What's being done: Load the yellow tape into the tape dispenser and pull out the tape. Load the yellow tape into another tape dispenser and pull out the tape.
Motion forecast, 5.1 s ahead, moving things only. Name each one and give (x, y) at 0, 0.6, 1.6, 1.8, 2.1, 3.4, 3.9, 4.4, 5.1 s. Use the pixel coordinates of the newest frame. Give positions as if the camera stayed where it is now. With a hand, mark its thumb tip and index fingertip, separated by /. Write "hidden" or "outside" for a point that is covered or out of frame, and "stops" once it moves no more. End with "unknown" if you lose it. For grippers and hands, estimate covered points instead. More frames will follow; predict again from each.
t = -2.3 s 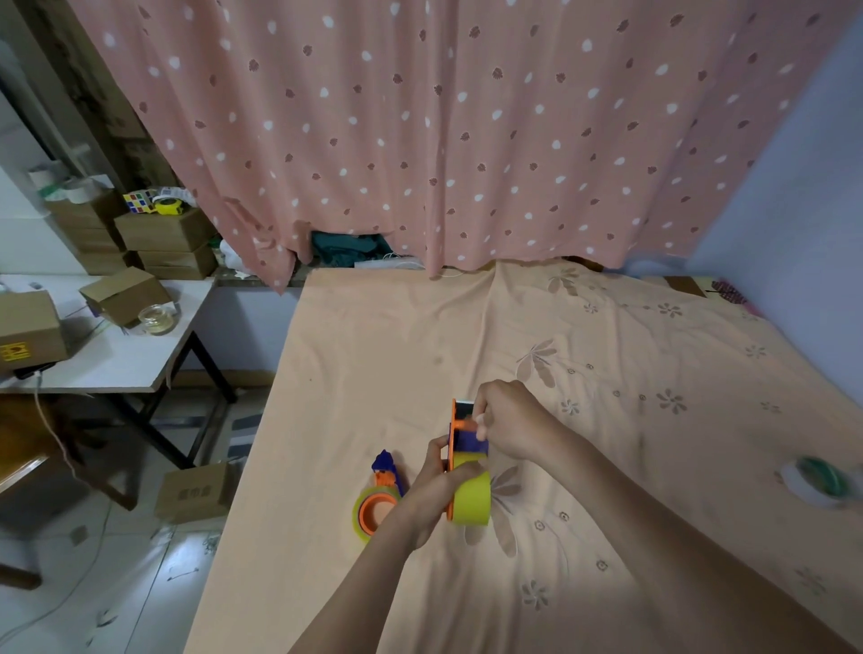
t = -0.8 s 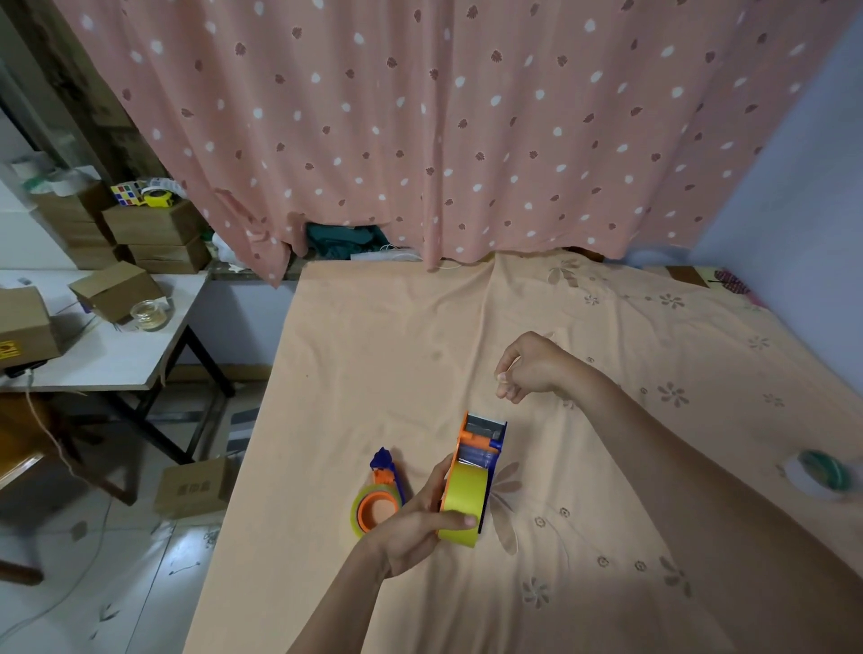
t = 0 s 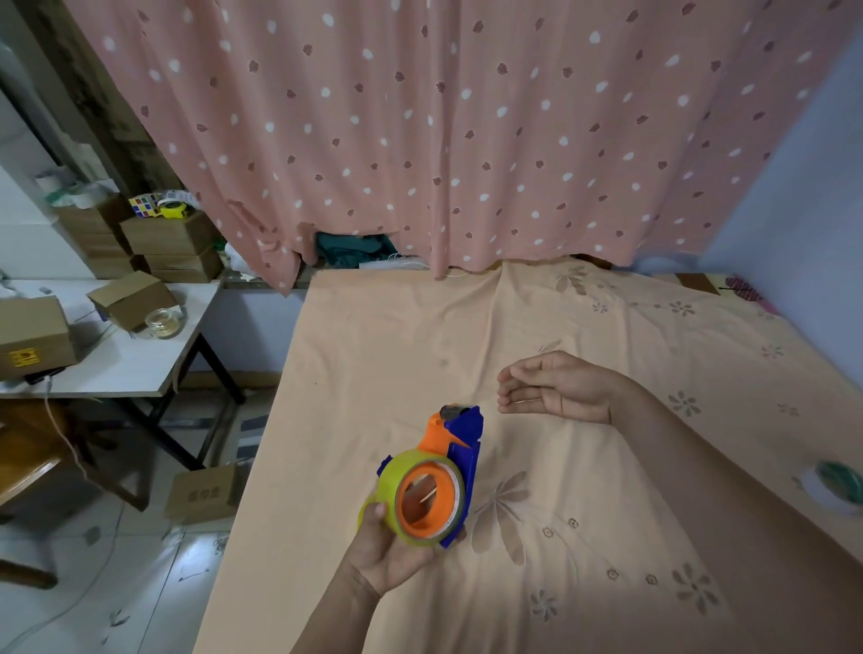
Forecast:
orange and blue dispenser with yellow tape: (431, 483) (414, 450) (459, 466) (474, 484) (476, 506) (460, 520) (473, 531) (469, 549) (470, 541)
left hand: (412, 506)/(451, 478) (387, 459)/(452, 447) (426, 460)/(469, 472) (442, 487)/(462, 499) (456, 506)/(466, 514) (470, 488)/(457, 506) (468, 505)/(457, 509) (467, 523)/(448, 540) (471, 525)/(476, 524)
right hand: (509, 374)/(496, 387) (484, 384)/(482, 376) (466, 461)/(457, 436) (483, 473)/(471, 463) (476, 478)/(470, 487) (457, 504)/(456, 507) (472, 499)/(464, 518) (476, 537)/(470, 530) (466, 528)/(463, 532)

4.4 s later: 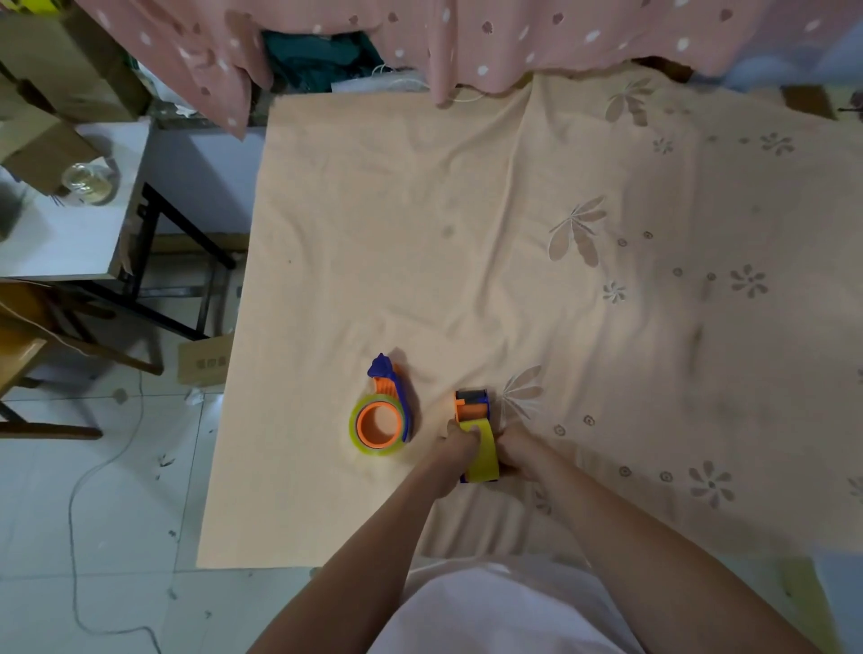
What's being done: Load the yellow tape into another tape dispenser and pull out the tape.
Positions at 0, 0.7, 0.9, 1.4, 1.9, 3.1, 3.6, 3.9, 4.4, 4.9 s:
orange and blue dispenser with yellow tape: (382, 410) (382, 410) (382, 410) (376, 414) (375, 408) (436, 395) (446, 375) (453, 382) (457, 391) (453, 403)
left hand: (474, 419)/(454, 425) (479, 436)/(484, 429) (476, 433)/(479, 422) (357, 415)/(336, 412) (366, 412)/(362, 427) (468, 407)/(446, 352) (474, 428)/(441, 346) (478, 373)/(455, 347) (481, 408)/(447, 347) (467, 434)/(462, 366)
right hand: (484, 440)/(477, 432) (472, 437)/(469, 437) (471, 435)/(471, 441) (410, 401)/(423, 395) (405, 413)/(409, 409) (442, 383)/(442, 384) (469, 327)/(471, 337) (472, 319)/(473, 329) (501, 272)/(492, 283) (473, 275)/(480, 274)

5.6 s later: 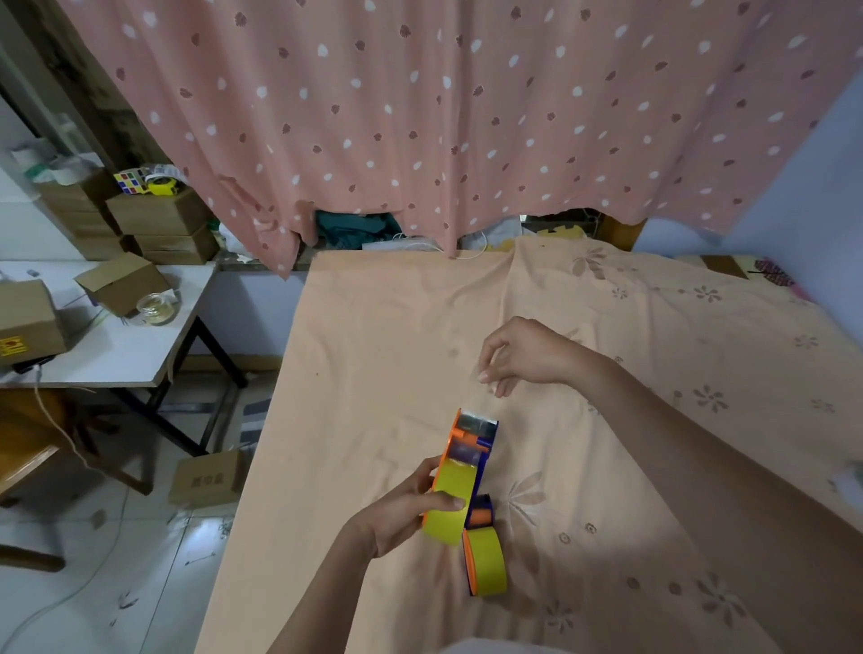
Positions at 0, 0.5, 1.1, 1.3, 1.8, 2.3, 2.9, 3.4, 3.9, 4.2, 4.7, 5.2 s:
orange and blue dispenser with yellow tape: (458, 477) (452, 476) (455, 486) (454, 493) (426, 466) (412, 456) (387, 535) (397, 540) (400, 541) stops
left hand: (463, 513)/(463, 469) (456, 516)/(457, 464) (452, 524)/(460, 474) (454, 529)/(462, 486) (404, 478)/(447, 464) (388, 452)/(440, 453) (363, 516)/(404, 525) (401, 521)/(415, 539) (401, 515)/(402, 537) (406, 528)/(395, 542) (397, 534)/(398, 552) (405, 538)/(397, 566)
right hand: (485, 378)/(490, 377) (486, 371)/(491, 370) (497, 384)/(497, 384) (496, 394)/(500, 389) (483, 378)/(469, 386) (454, 407)/(446, 407) (411, 515)/(400, 521) unknown

